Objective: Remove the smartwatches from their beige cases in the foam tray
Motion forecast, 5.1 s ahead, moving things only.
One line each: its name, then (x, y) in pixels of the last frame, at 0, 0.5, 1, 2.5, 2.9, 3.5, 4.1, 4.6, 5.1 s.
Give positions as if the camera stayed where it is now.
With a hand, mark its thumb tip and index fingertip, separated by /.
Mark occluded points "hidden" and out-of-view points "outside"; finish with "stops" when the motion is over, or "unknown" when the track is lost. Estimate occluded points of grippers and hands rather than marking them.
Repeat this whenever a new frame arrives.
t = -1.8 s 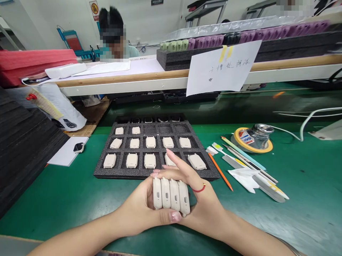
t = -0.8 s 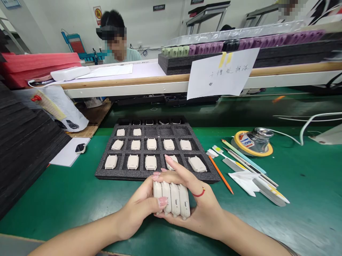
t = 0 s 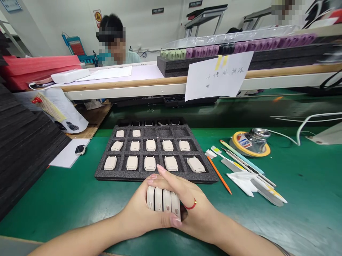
beige smartwatch: (175, 205) (175, 202) (179, 204) (159, 190) (160, 193) (160, 194) (159, 189) (163, 191) (164, 187)
beige smartwatch: (167, 201) (166, 202) (170, 202) (148, 202) (147, 203) (150, 204) (150, 199) stops
beige smartwatch: (158, 199) (158, 204) (162, 208) hidden hidden hidden hidden hidden hidden
beige smartwatch: (151, 198) (150, 205) (154, 213) (138, 187) (138, 187) (140, 185) (142, 182) stops
left hand: (183, 218)/(171, 184) (180, 220)/(171, 189) (176, 215)/(180, 198) (149, 175)/(168, 183) (148, 177)/(167, 184) (152, 178)/(166, 183) (154, 179)/(161, 178) (154, 175)/(164, 179) (158, 181)/(161, 182)
right hand: (156, 211)/(158, 168) (180, 193)/(168, 155) (164, 214)/(151, 167) (159, 208)/(160, 171) (158, 209)/(158, 174) (179, 199)/(171, 199) (165, 206)/(156, 194) (163, 203)/(161, 173) (163, 198)/(158, 171)

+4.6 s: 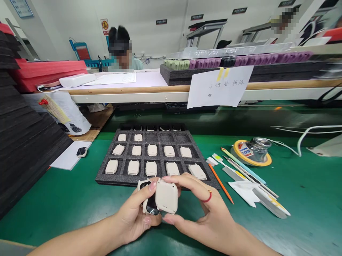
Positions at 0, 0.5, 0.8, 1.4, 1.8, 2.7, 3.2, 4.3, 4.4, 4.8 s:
beige smartwatch: (167, 197) (167, 194) (177, 171) (165, 177) (166, 174) stops
beige smartwatch: (152, 206) (154, 206) (170, 211) (171, 212) (163, 193) (161, 195) (160, 197) (165, 203) (165, 203) (163, 199)
beige smartwatch: hidden hidden (160, 206) (156, 200) (151, 203) (148, 205) (146, 205) (152, 208) (152, 207) (146, 206)
beige smartwatch: (144, 187) (146, 188) (154, 201) (149, 196) hidden hidden hidden hidden hidden hidden
left hand: (157, 181)/(166, 185) (161, 187)/(164, 188) (178, 221)/(173, 204) (169, 210)/(176, 194) (155, 175)/(164, 182) (155, 177)/(170, 185) (154, 178)/(169, 186) (161, 186)/(166, 194) (161, 185)/(166, 194) (155, 182)/(164, 189)
right hand: (166, 210)/(165, 179) (166, 204)/(161, 177) (175, 178)/(173, 163) (181, 186)/(171, 173) (163, 204)/(165, 200) (185, 173)/(183, 176) (194, 173)/(190, 173) (160, 220)/(158, 185) (160, 216)/(158, 183) (165, 210)/(160, 182)

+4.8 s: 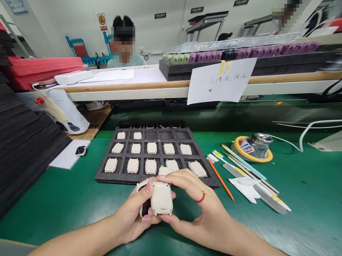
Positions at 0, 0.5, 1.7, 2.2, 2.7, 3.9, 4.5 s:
beige smartwatch: (162, 198) (175, 168) (166, 173) stops
beige smartwatch: (145, 206) (143, 187) (162, 201) stops
beige smartwatch: hidden (133, 180) (147, 206) (147, 206) (144, 205) (146, 204) (148, 205)
left hand: (154, 181)/(163, 187) (151, 177)/(151, 173) (155, 176)/(170, 200) (155, 175)/(174, 192) (152, 174)/(172, 189) (154, 174)/(170, 193) (153, 177)/(167, 191)
right hand: (164, 209)/(159, 181) (173, 175)/(173, 158) (162, 220)/(165, 209) (183, 182)/(184, 190) (194, 171)/(191, 175) (182, 189)/(175, 189) (174, 216)/(163, 214)

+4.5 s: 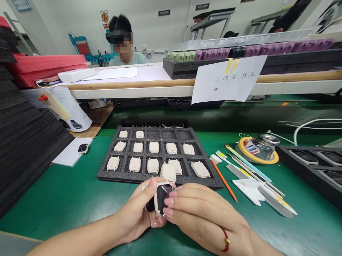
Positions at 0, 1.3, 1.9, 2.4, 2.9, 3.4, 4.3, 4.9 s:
beige smartwatch: (165, 198) (169, 169) (169, 169) (169, 169) (169, 169) (169, 169) (169, 169) hidden
beige smartwatch: (150, 204) (168, 221) (165, 201) (165, 200) (164, 202) (164, 201) (164, 204) (170, 170)
left hand: (157, 176)/(170, 190) (169, 185)/(187, 226) (159, 174)/(175, 192) (159, 174)/(174, 191) (156, 173)/(178, 192) (158, 174)/(174, 194) (158, 172)/(168, 191) (189, 210)/(180, 223)
right hand: (177, 216)/(167, 214) (177, 177)/(175, 159) (176, 198)/(174, 202) (175, 198)/(174, 205) (201, 173)/(200, 167) (182, 212)/(172, 210) (162, 221)/(163, 187) (172, 176)/(171, 161)

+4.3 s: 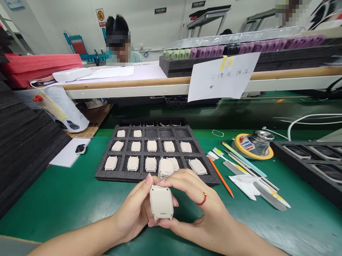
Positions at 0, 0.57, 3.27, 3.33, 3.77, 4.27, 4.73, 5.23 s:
beige smartwatch: (166, 166) hidden (179, 132) stops
beige smartwatch: (161, 202) (168, 169) (181, 120) (175, 116) (122, 120) (123, 123) stops
left hand: (155, 170)/(166, 190) (186, 207)/(178, 220) unknown
right hand: (160, 219)/(160, 185) (169, 174)/(168, 159) (174, 123)/(175, 119) (167, 121)/(168, 117) (119, 124)/(120, 119) (157, 117)/(157, 114) (163, 116)/(164, 114) (173, 117)/(174, 116)

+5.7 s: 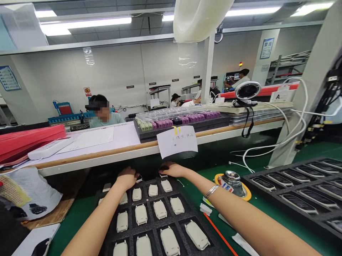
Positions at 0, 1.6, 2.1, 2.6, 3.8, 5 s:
right hand: (160, 170)/(160, 167) outside outside/(149, 254) outside/(150, 245) outside (233, 169)/(233, 173)

